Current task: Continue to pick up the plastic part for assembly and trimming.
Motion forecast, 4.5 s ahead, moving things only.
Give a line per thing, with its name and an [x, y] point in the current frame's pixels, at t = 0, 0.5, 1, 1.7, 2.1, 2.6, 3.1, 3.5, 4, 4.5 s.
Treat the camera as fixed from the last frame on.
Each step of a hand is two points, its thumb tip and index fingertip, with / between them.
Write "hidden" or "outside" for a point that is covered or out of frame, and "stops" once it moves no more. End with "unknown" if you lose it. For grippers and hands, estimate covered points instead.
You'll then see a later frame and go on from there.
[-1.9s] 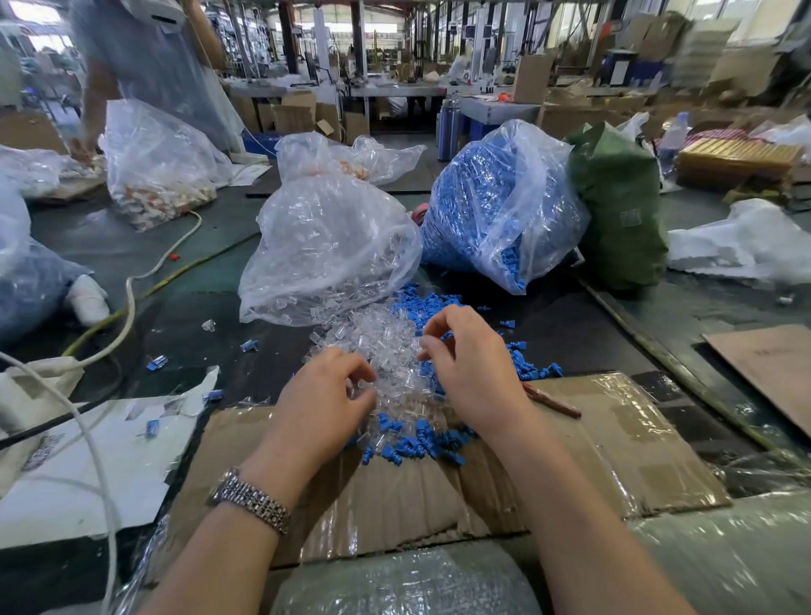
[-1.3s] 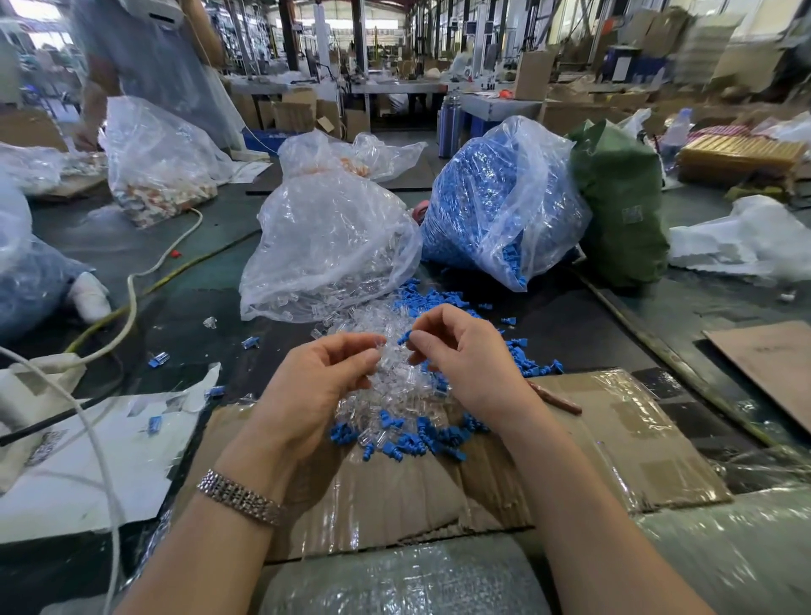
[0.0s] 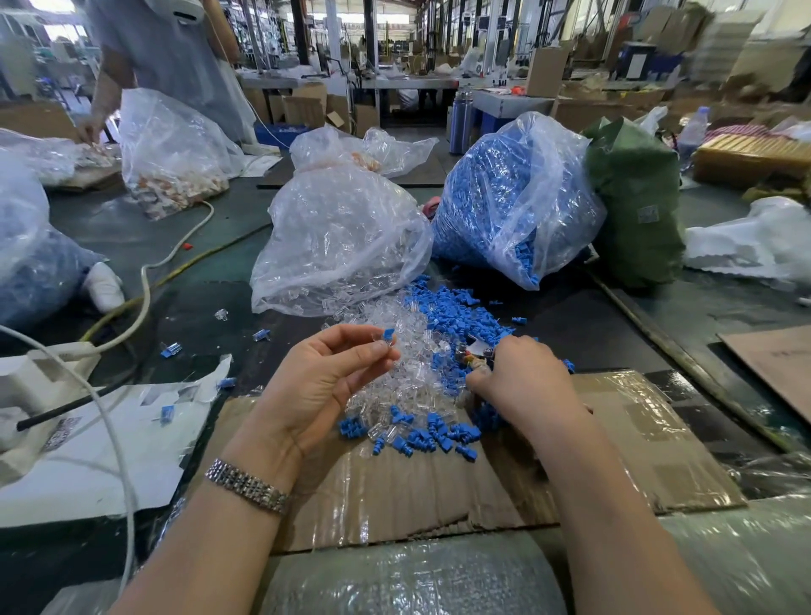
pliers with reddish handles: [482, 359] [425, 362] [417, 365] [489, 342] [479, 361] [477, 352] stops
small blue plastic insert: [389, 335] [373, 323] [387, 335] [260, 341] [202, 392] stops
small clear plastic housing: [389, 344] [365, 330] [381, 340] [264, 376] [208, 393] stops
small clear plastic housing: hidden hidden hidden hidden hidden [340, 355] [370, 354] [387, 367] [384, 362] [394, 364]
left hand: [382, 356]/[384, 338] [371, 342]/[371, 319] [384, 349]/[388, 329] [265, 347]/[276, 336] [335, 376]/[341, 370] [337, 351]/[340, 348] [362, 357]/[365, 348] [380, 369]/[382, 356] [390, 365]/[392, 350] [394, 376]/[402, 365]
right hand: [477, 375]/[504, 377] [407, 375]/[426, 394] [390, 369]/[411, 398] [472, 352]/[502, 352] [463, 373]/[503, 365] [447, 414]/[474, 405] [483, 401]/[478, 399] [434, 355]/[435, 362] [399, 359]/[397, 363] [406, 357]/[405, 356]

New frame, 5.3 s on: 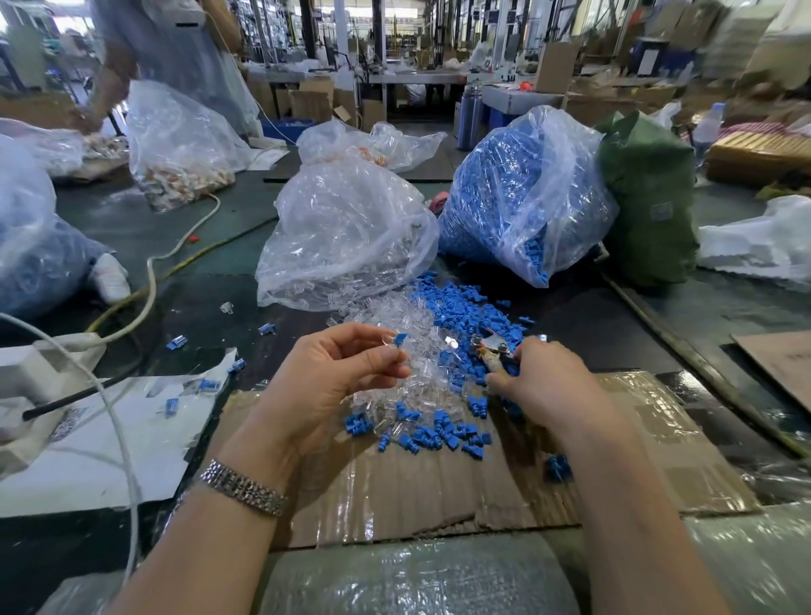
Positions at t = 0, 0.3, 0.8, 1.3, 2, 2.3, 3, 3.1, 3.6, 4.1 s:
pliers with reddish handles: [493, 358] [495, 362] [452, 344] [421, 357] [484, 337] [485, 356] [476, 350] stops
small blue plastic insert: [399, 339] [389, 332] [376, 315] [383, 329] [259, 333] [168, 363] stops
small clear plastic housing: [392, 344] [382, 336] [371, 322] [378, 334] [229, 356] [173, 364] stops
small clear plastic housing: hidden hidden hidden hidden hidden hidden [363, 363] [376, 360] [394, 352] [394, 347]
left hand: [396, 353]/[398, 339] [387, 346]/[390, 332] [373, 329]/[376, 313] [385, 342]/[388, 330] [262, 337]/[266, 327] [352, 392]/[351, 386] [370, 378]/[361, 357] [373, 374]/[370, 353] [395, 372]/[403, 347] [394, 366]/[405, 346]
right hand: [485, 376]/[520, 364] [492, 391]/[524, 396] [443, 375]/[446, 389] [400, 372]/[420, 399] [469, 348]/[504, 363] [471, 369]/[508, 368] [473, 384]/[476, 378] [472, 381]/[473, 382] [418, 341]/[416, 341] [409, 339]/[418, 339]

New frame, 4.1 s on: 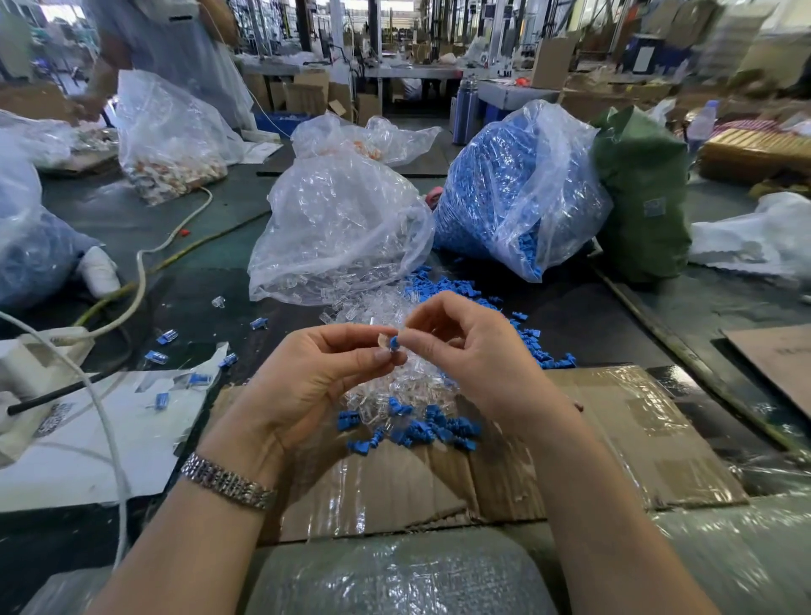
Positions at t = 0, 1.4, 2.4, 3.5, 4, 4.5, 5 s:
pliers with reddish handles: [577, 407] [410, 357] [475, 351] [567, 403] stops
small blue plastic insert: [394, 342] [376, 330] [156, 417] stops
small clear plastic housing: [385, 341] [370, 331] [162, 418] stops
small clear plastic housing: hidden hidden hidden hidden [361, 334] [391, 343] [391, 345]
left hand: [385, 361]/[396, 340] [379, 338]/[382, 326] [319, 351]/[314, 338] [310, 353]/[312, 333] [358, 346]/[356, 331] [378, 341]/[392, 333] [381, 344]/[395, 335]
right hand: [400, 334]/[409, 333] [386, 370]/[415, 409] [460, 365]/[497, 362] [417, 344]/[419, 342] [415, 341]/[416, 340] [404, 337]/[402, 337] [399, 338]/[402, 335]

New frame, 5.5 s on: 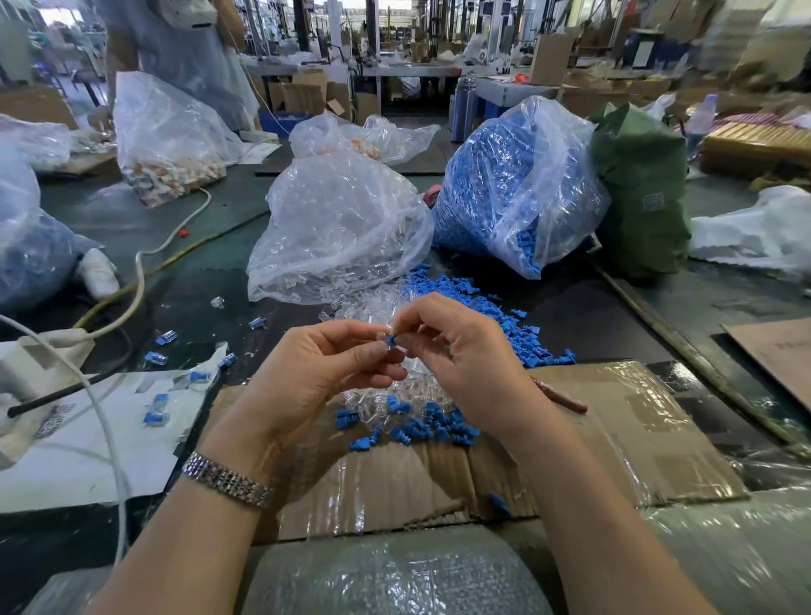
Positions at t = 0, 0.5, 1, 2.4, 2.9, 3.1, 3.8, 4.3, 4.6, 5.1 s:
pliers with reddish handles: [559, 397] [471, 358] [424, 350] [485, 344] [469, 349] [468, 344] [468, 344] [468, 344] [472, 352] [477, 331]
small blue plastic insert: [392, 341] [375, 320] [360, 308] [188, 328] stops
small clear plastic housing: [384, 339] [367, 322] [358, 315] [190, 331] stops
small blue plastic insert: hidden hidden hidden hidden hidden hidden [419, 332] [395, 354] [390, 340] [365, 316]
small clear plastic housing: hidden hidden hidden hidden hidden [341, 337] [388, 344] [388, 354] [379, 339] [355, 319]
left hand: [385, 347]/[396, 335] [370, 330]/[380, 318] [360, 327]/[367, 310] [315, 347]/[332, 340] [328, 342]/[325, 341] [337, 343]/[339, 336] [384, 359]/[391, 344] [395, 372]/[401, 350] [386, 360]/[389, 344] [367, 336]/[372, 318]
right hand: [398, 341]/[395, 338] [470, 382]/[503, 380] [410, 372]/[427, 393] [472, 358]/[508, 361] [455, 364]/[478, 352] [441, 403]/[461, 399] [431, 330]/[422, 326] [406, 353]/[397, 349] [466, 356]/[501, 349] [460, 351]/[478, 371]

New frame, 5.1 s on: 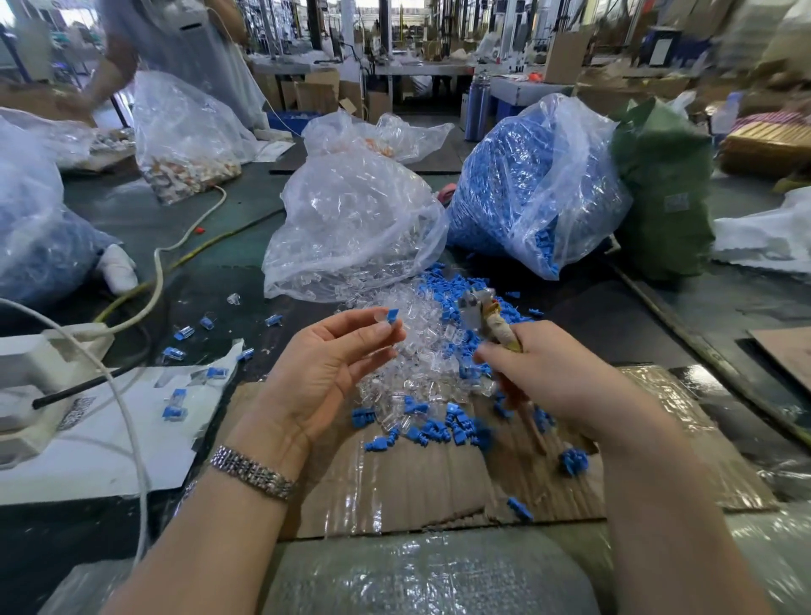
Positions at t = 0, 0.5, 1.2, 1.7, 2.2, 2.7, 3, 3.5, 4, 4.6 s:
pliers with reddish handles: [498, 332] [439, 354] [434, 343] [505, 341] [491, 349] [491, 342] [491, 342] [491, 342] [491, 342] [493, 348]
small blue plastic insert: [393, 316] [404, 322] [387, 311] [222, 345] stops
small clear plastic housing: [384, 318] [397, 326] [381, 315] [218, 343] stops
small clear plastic housing: hidden hidden hidden hidden hidden hidden [361, 361] [394, 347] [407, 349] [416, 353]
left hand: [388, 336]/[392, 318] [400, 338]/[404, 319] [383, 326]/[382, 311] [330, 343]/[346, 331] [342, 363]/[359, 352] [356, 363]/[355, 366] [362, 358]/[354, 364] [386, 349]/[379, 339] [407, 368]/[417, 342] [412, 353]/[430, 350]
right hand: [480, 352]/[498, 373] [417, 373]/[428, 400] [416, 347]/[425, 392] [487, 350]/[524, 352] [479, 355]/[506, 336] [431, 412]/[439, 408] [452, 407]/[445, 405] [457, 403]/[446, 404] [453, 404]/[454, 397] [441, 344]/[447, 338]

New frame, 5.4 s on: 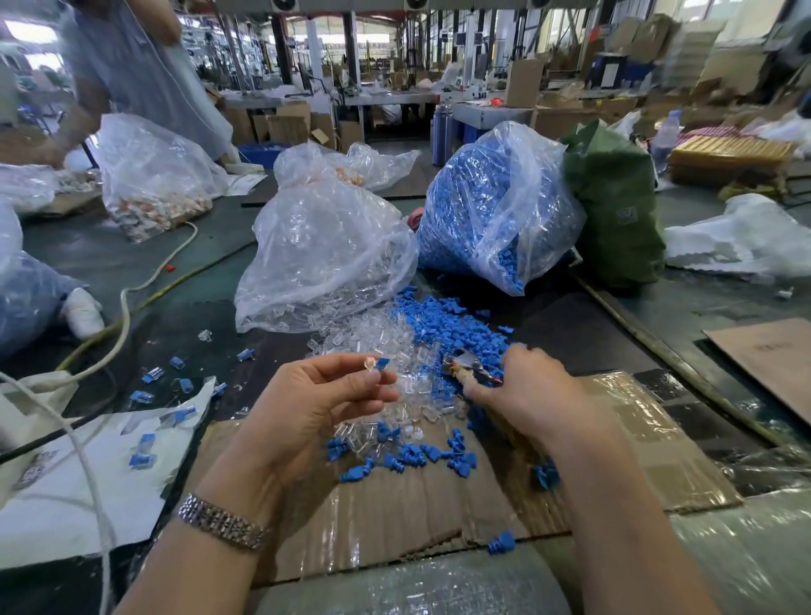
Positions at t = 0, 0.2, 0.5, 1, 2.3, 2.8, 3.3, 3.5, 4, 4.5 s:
pliers with reddish handles: [466, 374] [471, 377] [458, 349] [410, 377] [466, 358] [559, 391] stops
small blue plastic insert: [381, 364] [378, 357] [366, 341] [368, 350] [257, 375] stops
small clear plastic housing: [371, 364] [370, 361] [359, 348] [364, 356] [263, 374] stops
small clear plastic housing: hidden hidden hidden hidden hidden hidden [347, 371] [367, 364] [375, 365] [373, 367]
left hand: [376, 380]/[383, 369] [372, 372]/[381, 360] [358, 361]/[367, 346] [365, 365]/[369, 349] [317, 392]/[328, 386] [332, 395]/[332, 391] [348, 384]/[348, 368] [361, 383]/[374, 367] [372, 385]/[384, 366] [375, 386]/[383, 366]
right hand: [461, 388]/[507, 384] [465, 398]/[500, 393] [439, 372]/[465, 390] [385, 396]/[407, 421] [451, 372]/[485, 346] [445, 436]/[452, 428] [429, 380]/[434, 387] [397, 350]/[396, 356] [393, 362]/[390, 356] [390, 368]/[386, 364]

